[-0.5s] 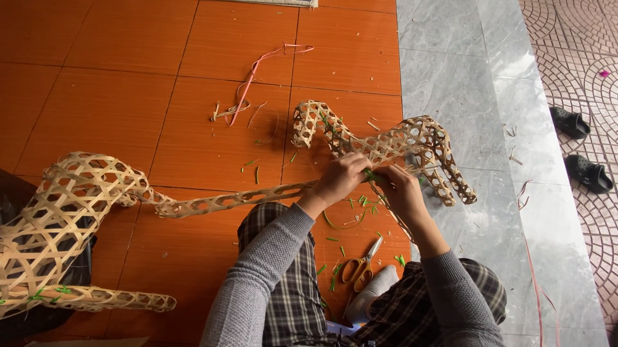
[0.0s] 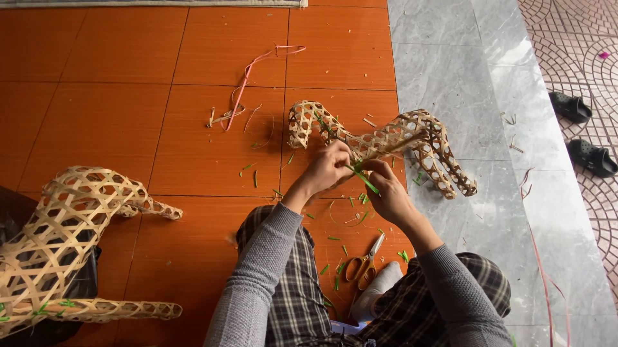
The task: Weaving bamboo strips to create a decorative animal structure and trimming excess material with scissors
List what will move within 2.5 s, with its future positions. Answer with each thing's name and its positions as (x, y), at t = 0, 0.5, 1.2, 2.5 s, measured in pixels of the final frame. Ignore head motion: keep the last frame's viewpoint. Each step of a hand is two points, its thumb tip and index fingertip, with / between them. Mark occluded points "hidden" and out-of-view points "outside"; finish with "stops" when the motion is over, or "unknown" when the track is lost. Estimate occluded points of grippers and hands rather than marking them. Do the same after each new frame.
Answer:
narrow woven bamboo leg piece: (379, 154) (386, 152) (381, 143) (386, 142)
green binding strip: (365, 179) (379, 160) (394, 163) (364, 158)
left hand: (352, 168)/(345, 171) (365, 160)/(363, 173) (364, 175)/(365, 170) (360, 165)/(363, 140)
right hand: (364, 183)/(369, 187) (371, 173)/(367, 174) (363, 174)/(365, 174) (365, 168)/(365, 167)

